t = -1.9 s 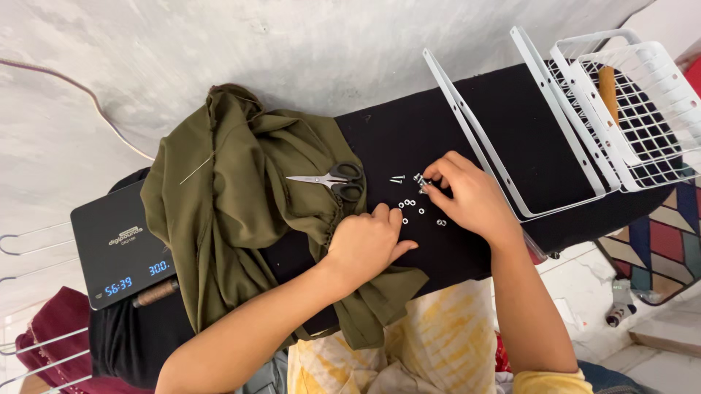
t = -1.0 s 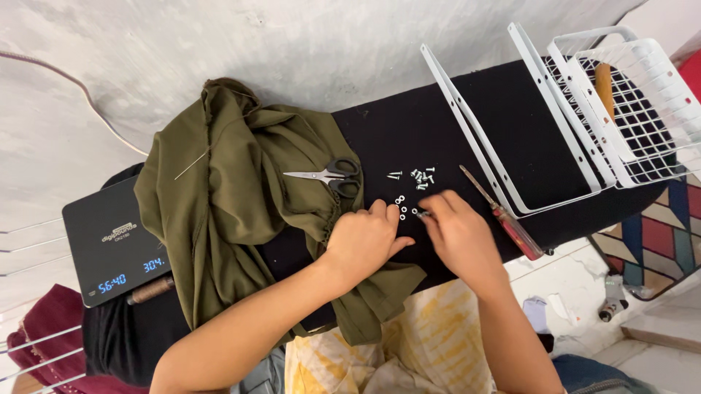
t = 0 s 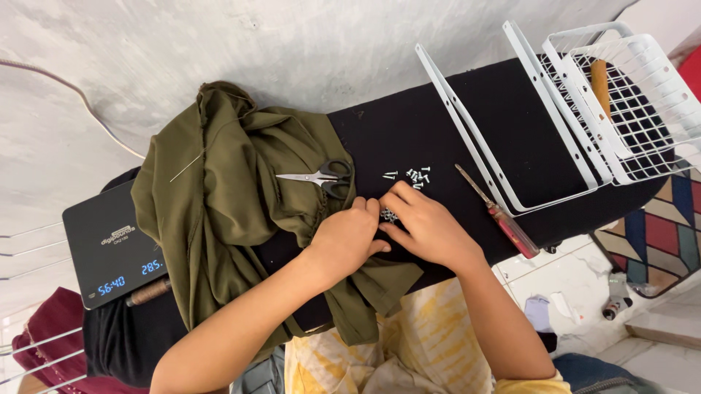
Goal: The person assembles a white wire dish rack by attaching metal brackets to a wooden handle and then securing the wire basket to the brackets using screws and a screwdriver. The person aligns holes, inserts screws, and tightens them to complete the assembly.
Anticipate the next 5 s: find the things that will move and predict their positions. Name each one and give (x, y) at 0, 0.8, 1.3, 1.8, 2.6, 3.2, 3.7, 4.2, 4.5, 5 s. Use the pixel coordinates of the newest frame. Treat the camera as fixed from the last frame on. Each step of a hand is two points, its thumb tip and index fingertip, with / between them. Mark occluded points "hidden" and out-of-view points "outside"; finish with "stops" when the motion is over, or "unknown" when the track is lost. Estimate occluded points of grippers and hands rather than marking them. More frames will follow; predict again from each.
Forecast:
red-handled screwdriver: (498, 213) (498, 213) (498, 213) (498, 213) (498, 213) (499, 222) (556, 277) (569, 298) (564, 308) (588, 308)
white U-shaped metal bracket: (471, 148) (471, 148) (471, 148) (471, 148) (471, 148) (471, 148) (471, 148) (449, 153) (459, 144) (515, 132)
white U-shaped metal bracket: (479, 139) (479, 139) (479, 139) (479, 139) (479, 139) (479, 139) (479, 139) (453, 152) (462, 142) (520, 132)
left hand: (386, 250)/(369, 218) (388, 253)/(367, 222) (388, 253)/(367, 221) (388, 251)/(369, 220) (347, 310)/(358, 291) (454, 263)/(461, 229) (480, 157)/(455, 134) (445, 123)/(425, 114) (465, 99)/(464, 101) (561, 31)/(556, 35)
right hand: (382, 228)/(382, 207) (407, 190)/(414, 164) (404, 187)/(415, 163) (408, 192)/(412, 166) (543, 272)/(549, 250) (493, 254)/(512, 228) (575, 302)/(574, 291) (585, 323)/(581, 309) (577, 333)/(574, 318) (590, 333)/(589, 305)

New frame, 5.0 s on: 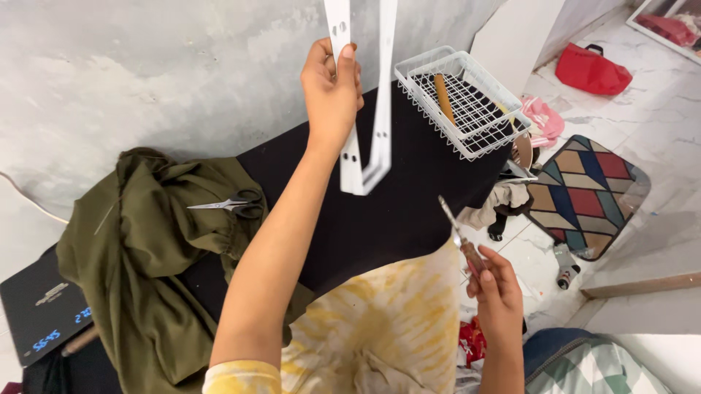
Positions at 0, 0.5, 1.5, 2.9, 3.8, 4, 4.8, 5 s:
red-handled screwdriver: (466, 245) (405, 136) (382, 107) hidden hidden hidden hidden hidden
white U-shaped metal bracket: (346, 120) (321, 72) (378, 53) outside outside (307, 11) outside outside
white U-shaped metal bracket: (354, 120) (310, 61) (381, 29) (319, 26) outside outside outside outside
left hand: (350, 47)/(354, 50) (336, 95)/(329, 90) (361, 111)/(365, 112) (313, 62)/(306, 51) (302, 48)/(321, 51) (310, 53)/(321, 49) (311, 46)/(311, 45) (316, 51)/(316, 48)
right hand: (485, 270)/(482, 248) (411, 164)/(404, 145) (364, 164)/(352, 162) (357, 109)/(353, 98) (366, 18)/(361, 20) (340, 39)/(336, 27) (325, 61)/(325, 44) (334, 66)/(336, 49)

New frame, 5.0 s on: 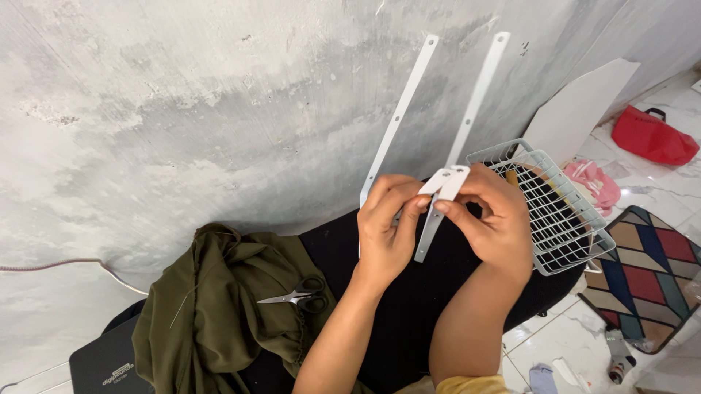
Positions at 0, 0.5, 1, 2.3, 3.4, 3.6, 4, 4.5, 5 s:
white U-shaped metal bracket: (396, 118) (410, 121) (399, 118) (416, 133) (400, 127) (398, 126) (386, 126) (393, 128) (409, 128)
white U-shaped metal bracket: (468, 121) (435, 122) (435, 123) (487, 136) (502, 146) (499, 145) (477, 142) (417, 136) (455, 137)
left hand: (425, 195)/(425, 190) (430, 202)/(433, 189) (426, 204)/(433, 191) (441, 211)/(447, 200) (460, 216)/(466, 210) (455, 214)/(459, 206) (432, 207)/(436, 200) (430, 208)/(431, 199) (431, 210)/(429, 205)
right hand: (438, 204)/(442, 189) (429, 212)/(435, 198) (428, 212)/(433, 199) (488, 197)/(489, 184) (508, 198)/(488, 194) (487, 201)/(478, 198) (520, 198)/(494, 178) (447, 194)/(452, 195) (443, 207)/(445, 197)

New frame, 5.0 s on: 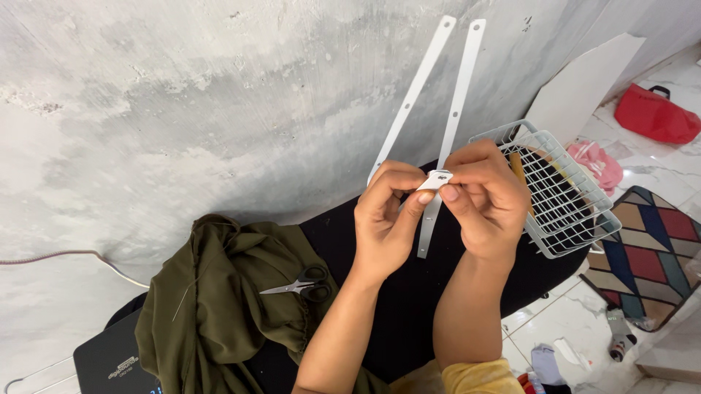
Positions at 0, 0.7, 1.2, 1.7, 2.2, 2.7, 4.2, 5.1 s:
white U-shaped metal bracket: (455, 114) (453, 114) (449, 111) (446, 119) (442, 121) (454, 73) (455, 64) (453, 79)
wooden rod handle: (518, 173) (518, 173) (517, 177) (517, 178) (549, 141) (452, 133) (437, 112) (430, 117)
left hand: (431, 192)/(429, 186) (432, 193)/(434, 186) (418, 182)/(421, 177) (420, 182)/(422, 180) (425, 186)/(428, 182) (427, 194)/(428, 191) stops
right hand: (443, 187)/(445, 177) (452, 189)/(449, 181) (489, 170)/(485, 159) (517, 192)/(507, 182) (548, 156)/(543, 137) (454, 153)/(445, 117) (431, 140)/(425, 124) (434, 178)/(424, 146)

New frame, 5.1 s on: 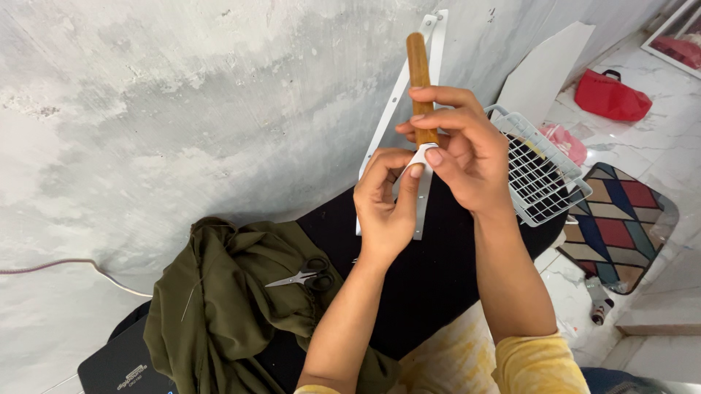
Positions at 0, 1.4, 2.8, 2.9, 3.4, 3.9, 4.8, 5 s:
white U-shaped metal bracket: (393, 101) (402, 111) (403, 115) (403, 115) (403, 105) (398, 108) (396, 114) (397, 120)
white U-shaped metal bracket: (436, 60) (454, 69) (444, 91) (449, 87) (452, 69) (449, 71) (439, 108) (436, 113)
wooden rod handle: (422, 90) (434, 90) (428, 92) (430, 89) (434, 79) (433, 83) (461, 81) (471, 88)
small silver screw: hidden hidden hidden hidden (439, 198) (441, 154) (490, 143) (510, 151)
left hand: (418, 168)/(419, 163) (433, 161)/(446, 126) (430, 155)/(444, 124) (432, 154)/(446, 123) (432, 151)/(446, 117) (432, 151)/(447, 108) (479, 150)/(496, 105) (501, 156)/(514, 111)
right hand: (428, 148)/(416, 120) (440, 148)/(458, 105) (367, 272)/(362, 262) (366, 271)/(363, 263) (444, 208)/(449, 200) (445, 161)/(450, 152) (491, 144)/(502, 143) (506, 154)/(521, 150)

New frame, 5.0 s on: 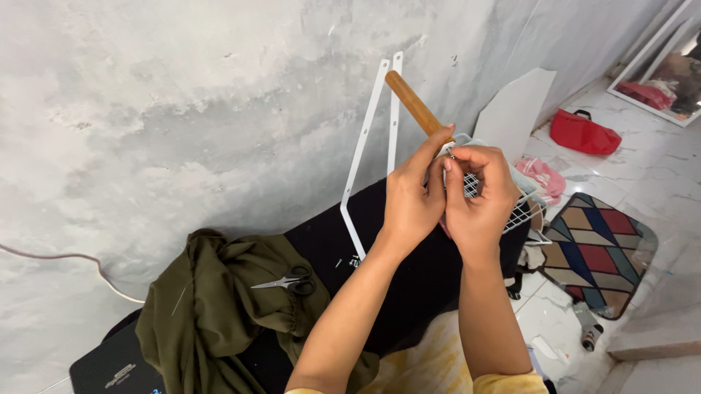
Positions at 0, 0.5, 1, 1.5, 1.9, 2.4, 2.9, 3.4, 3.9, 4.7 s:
white U-shaped metal bracket: (364, 131) (369, 132) (369, 134) (372, 133) (372, 132) (370, 132) (368, 133) (369, 132) (370, 132) (382, 137)
white U-shaped metal bracket: (393, 126) (398, 126) (398, 127) (401, 126) (401, 125) (399, 126) (398, 126) (399, 126) (400, 125) (412, 133)
left hand: (445, 159)/(449, 123) (443, 166)/(451, 130) (445, 166)/(451, 133) (443, 167)/(450, 132) (445, 170)/(452, 135) stops
right hand: (449, 158)/(458, 154) (446, 168)/(463, 157) (461, 166)/(472, 160) (456, 167)/(474, 167) (453, 166)/(468, 171) (447, 169)/(461, 166) (447, 165)/(460, 167) (450, 165)/(459, 163) (451, 158)/(460, 164) (512, 281)/(515, 264)

